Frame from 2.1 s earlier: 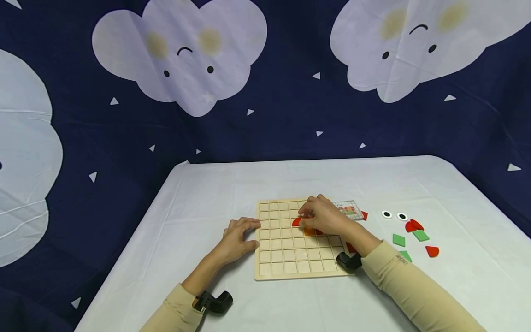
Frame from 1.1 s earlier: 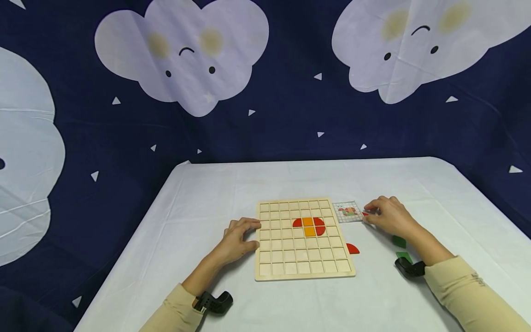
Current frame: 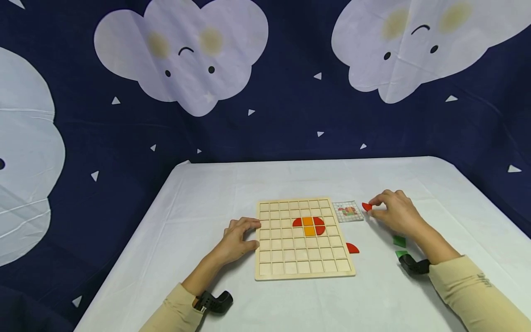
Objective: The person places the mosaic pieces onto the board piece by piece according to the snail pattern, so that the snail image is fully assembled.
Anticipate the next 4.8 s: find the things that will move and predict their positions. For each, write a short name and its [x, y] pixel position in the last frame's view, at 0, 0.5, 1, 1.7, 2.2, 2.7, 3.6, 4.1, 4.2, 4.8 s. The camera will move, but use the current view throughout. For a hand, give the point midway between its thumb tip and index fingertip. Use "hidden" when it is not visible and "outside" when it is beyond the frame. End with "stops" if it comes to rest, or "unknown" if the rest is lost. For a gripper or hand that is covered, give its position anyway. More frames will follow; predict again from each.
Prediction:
red quarter-circle tile: [367, 207] [331, 207] [302, 221] [297, 229] stops
right hand: [371, 209] [336, 210] [306, 224] [301, 233] [301, 234] [300, 233] [375, 233] [396, 253] [398, 255] [403, 257]

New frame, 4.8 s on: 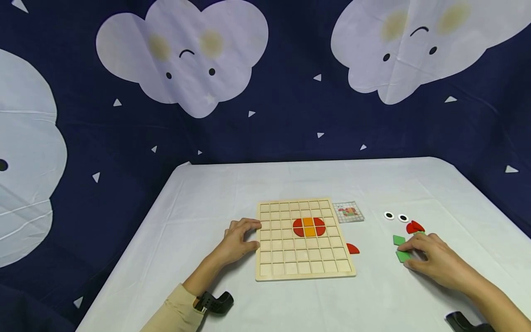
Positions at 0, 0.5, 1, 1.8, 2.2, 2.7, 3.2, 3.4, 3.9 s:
green square tile: [404, 256] [391, 250] [334, 241] [313, 241] stops
right hand: [403, 258] [390, 252] [335, 243] [312, 245] [311, 245] [324, 236] [387, 219] [405, 221] [417, 227]

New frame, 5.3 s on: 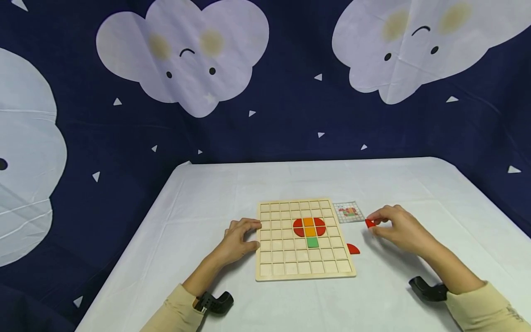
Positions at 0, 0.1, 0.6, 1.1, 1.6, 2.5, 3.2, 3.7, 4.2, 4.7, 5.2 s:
red quarter-circle tile: [371, 223] [360, 225] [327, 235] [324, 240] stops
green square tile: [400, 241] [400, 241] [400, 241] [400, 241] [400, 241] [400, 241] [400, 241] [399, 240] [371, 233] [318, 232] [300, 241]
right hand: [370, 225] [360, 228] [327, 238] [323, 244] [324, 245] [386, 236] [399, 243] [400, 243] [371, 235] [319, 234] [300, 245]

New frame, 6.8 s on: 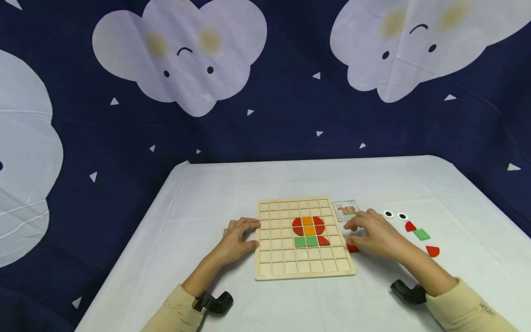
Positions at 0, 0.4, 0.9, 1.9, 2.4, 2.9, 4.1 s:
red quarter-circle tile: [353, 248] [353, 248] [350, 239] [351, 233] [350, 235] [349, 233] [290, 240]
right hand: [349, 235] [361, 259] [359, 250] [355, 234] [351, 238] [354, 235] [293, 243]

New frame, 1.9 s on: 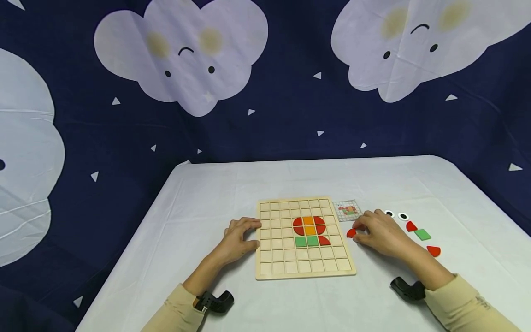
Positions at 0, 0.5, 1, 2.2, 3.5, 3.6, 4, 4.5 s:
red quarter-circle tile: [352, 233] [351, 234] [349, 233] [290, 239] stops
right hand: [356, 234] [351, 238] [355, 235] [294, 243] [292, 246] unknown

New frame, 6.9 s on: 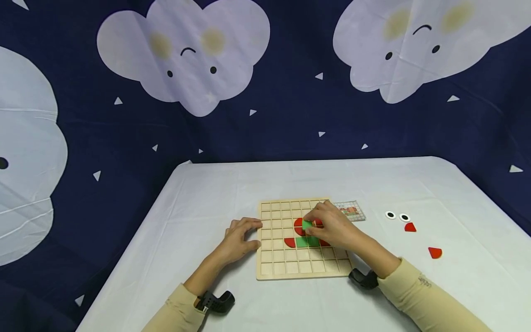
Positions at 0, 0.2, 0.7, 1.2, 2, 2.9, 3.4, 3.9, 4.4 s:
green square tile: [308, 225] [296, 228] [288, 230] stops
right hand: [306, 228] [294, 230] [286, 232] [286, 233] [288, 228] [395, 219] [419, 226] [414, 227] [403, 227]

